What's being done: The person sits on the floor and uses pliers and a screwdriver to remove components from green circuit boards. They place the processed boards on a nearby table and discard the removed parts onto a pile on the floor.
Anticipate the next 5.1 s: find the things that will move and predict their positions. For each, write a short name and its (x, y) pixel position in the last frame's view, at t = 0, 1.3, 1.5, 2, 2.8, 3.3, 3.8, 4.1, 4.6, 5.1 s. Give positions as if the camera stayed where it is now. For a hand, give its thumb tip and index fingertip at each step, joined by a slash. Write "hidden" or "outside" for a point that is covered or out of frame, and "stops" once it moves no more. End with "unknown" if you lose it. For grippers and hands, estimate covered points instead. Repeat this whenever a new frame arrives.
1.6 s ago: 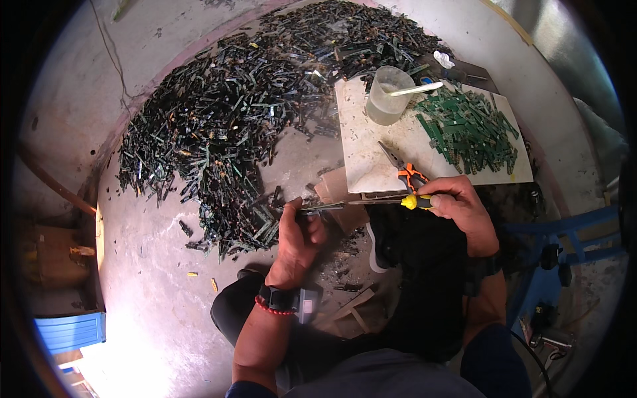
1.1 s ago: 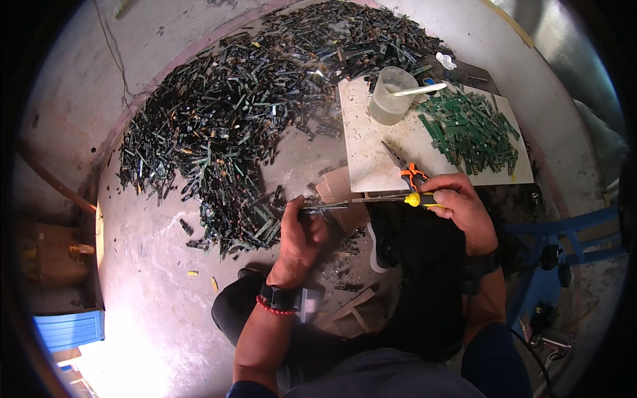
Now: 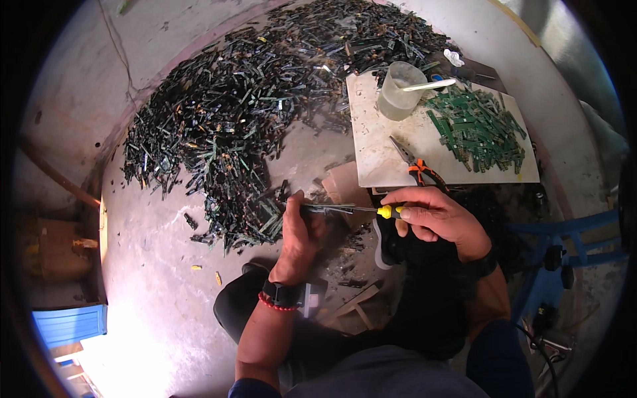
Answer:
yellow and black screwdriver: (384, 211) (348, 234) (348, 231) (348, 230) (348, 217) (353, 221) (367, 179) (341, 203) (337, 209) (356, 220)
green circuit board strip: (326, 208) (302, 213) (302, 214) (303, 211) (308, 192) (317, 192) (340, 207) (321, 224) (307, 227) (300, 230)
left hand: (299, 191)/(310, 203) (276, 192)/(283, 207) (276, 191)/(285, 207) (275, 192)/(281, 209) (283, 193)/(292, 217) (290, 192)/(296, 215) (307, 197)/(312, 220) (298, 189)/(311, 212) (298, 188)/(314, 211) (292, 191)/(307, 212)
right hand: (405, 213)/(388, 205) (357, 242)/(347, 225) (363, 229)/(349, 236) (355, 235)/(353, 238) (356, 222)/(353, 216) (364, 223)/(359, 222) (369, 190)/(371, 200) (336, 233)/(340, 228) (334, 227)/(335, 225) (367, 227)/(365, 217)

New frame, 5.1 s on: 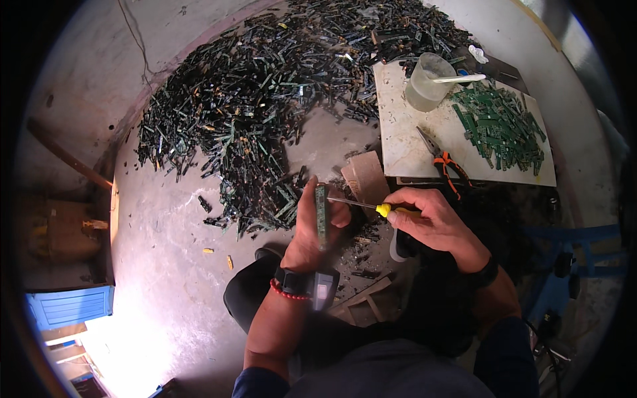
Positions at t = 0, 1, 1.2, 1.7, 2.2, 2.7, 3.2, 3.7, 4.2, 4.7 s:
yellow and black screwdriver: (380, 209) (368, 217) (366, 217) (359, 219) (344, 211) (353, 223) (363, 221) (360, 217) (366, 222) (368, 218)
left hand: (315, 176)/(330, 198) (311, 175)/(331, 197) (308, 174)/(330, 195) (304, 173)/(326, 194) (302, 172)/(326, 192) (303, 181)/(327, 203) stops
right hand: (391, 217)/(390, 206) (380, 229)/(366, 214) (377, 228)/(363, 211) (370, 222)/(357, 214) (362, 229)/(350, 212) (358, 233)/(346, 216) (370, 226)/(357, 217) (366, 224)/(354, 213) (375, 220)/(359, 216) (377, 218)/(360, 212)

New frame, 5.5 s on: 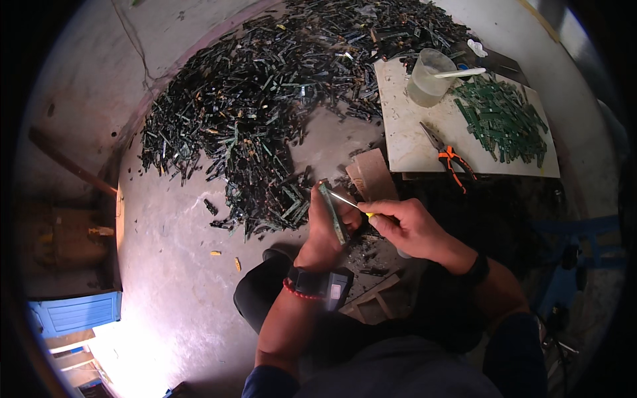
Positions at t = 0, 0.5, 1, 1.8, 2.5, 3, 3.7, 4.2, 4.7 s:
yellow and black screwdriver: (368, 212) (369, 213) (372, 213) (470, 131) (459, 149) stops
green circuit board strip: (331, 212) (333, 210) (333, 213) (329, 215) (347, 218) (355, 225) (368, 198) (391, 150) (357, 213)
black plastic strip: hidden hidden hidden hidden hidden hidden (365, 225) (377, 209) hidden
left hand: (317, 181)/(333, 205) (313, 177)/(336, 204) (314, 180)/(336, 206) (318, 184)/(338, 206) (334, 185)/(351, 205) (362, 212)/(362, 191) (356, 186)/(370, 214) (364, 191)/(372, 230) (351, 199)/(361, 230)
right hand: (374, 222)/(362, 204) (378, 214)/(363, 208) (377, 216)/(363, 207) (464, 146)/(460, 139) (395, 209)/(393, 178) (365, 228)/(348, 194) (373, 189)/(371, 170) (385, 153)/(385, 168) (367, 198)/(365, 194)

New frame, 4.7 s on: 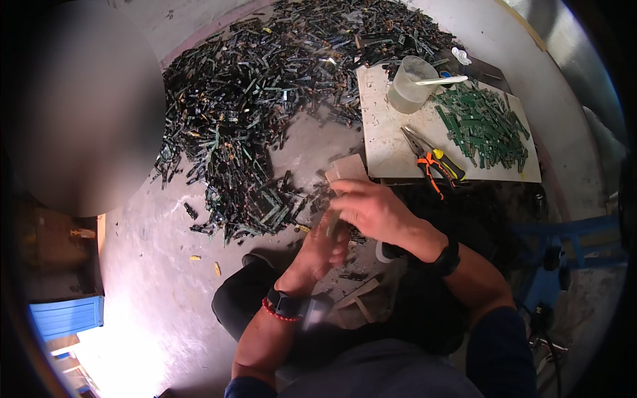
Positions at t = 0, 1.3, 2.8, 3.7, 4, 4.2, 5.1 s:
green circuit board strip: (334, 219) (344, 188) hidden (400, 152) (354, 222) (366, 249) (499, 256)
black plastic strip: hidden (334, 221) hidden hidden (345, 269) (342, 278) hidden
left hand: (329, 205)/(339, 236) (320, 205)/(329, 240) (342, 210)/(341, 238) (327, 214)/(327, 245) (346, 247)/(343, 270) (345, 256)/(344, 277) (328, 259)/(327, 277)
right hand: (345, 204)/(343, 200) (342, 194)/(341, 191) (340, 199)/(345, 199) (386, 162)/(376, 165) (351, 240)/(354, 242) (362, 265)/(367, 267) (502, 258)/(488, 259)

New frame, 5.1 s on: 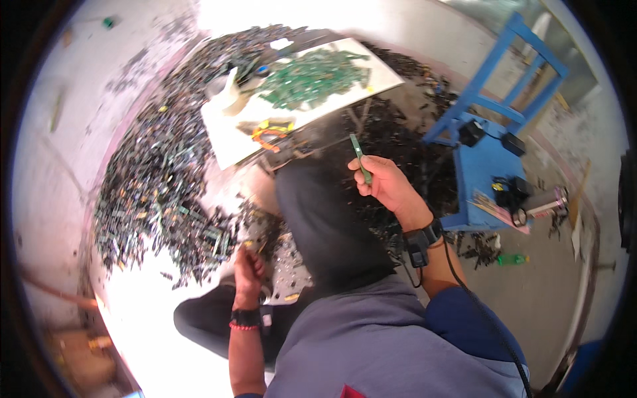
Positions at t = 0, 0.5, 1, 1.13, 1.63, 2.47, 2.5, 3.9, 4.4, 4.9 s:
orange-handled pliers: (259, 135) (259, 135) (259, 135) (259, 135) (263, 133) (281, 237) (281, 237) (284, 226) (286, 242) (270, 256)
green circuit board strip: (360, 159) (276, 266) (283, 251) (270, 252) (251, 252) (248, 250) (248, 250) (257, 250) hidden hidden
left hand: (241, 245)/(250, 261) (254, 259)/(272, 274) (272, 257)/(287, 276) (263, 259)/(278, 276) (247, 260)/(262, 272) (242, 259)/(260, 269) (243, 259)/(260, 269) (251, 257)/(267, 271) (264, 259)/(273, 272) (256, 255)/(269, 268)
right hand: (364, 158)/(353, 169) (281, 258)/(285, 255) (267, 217)/(273, 213) (271, 161)/(274, 148) (276, 150)/(277, 130) (297, 241)/(290, 243) (298, 241)/(291, 243) (301, 225)/(297, 219) (300, 236)/(297, 233) (281, 263)/(280, 264)

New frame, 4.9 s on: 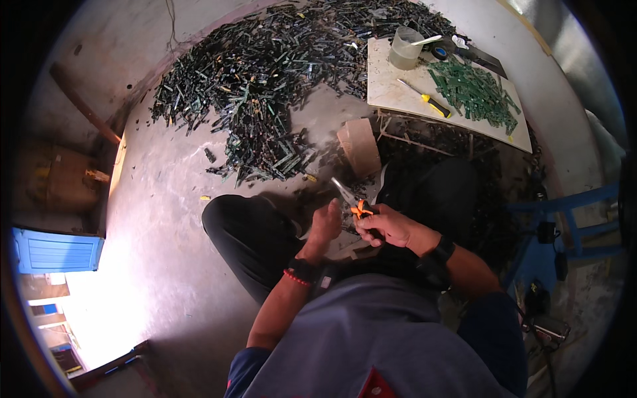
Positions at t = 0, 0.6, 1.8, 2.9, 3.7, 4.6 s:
orange-handled pliers: (359, 209) (385, 148) (403, 97) (403, 97) (403, 97) (379, 193)
green circuit board strip: hidden (335, 191) (343, 194) (347, 188) stops
right hand: (361, 221)/(358, 221) (383, 160)/(392, 153) (347, 181)/(347, 187) (356, 179)/(351, 176) (403, 124)/(415, 110) (383, 212)/(373, 206)

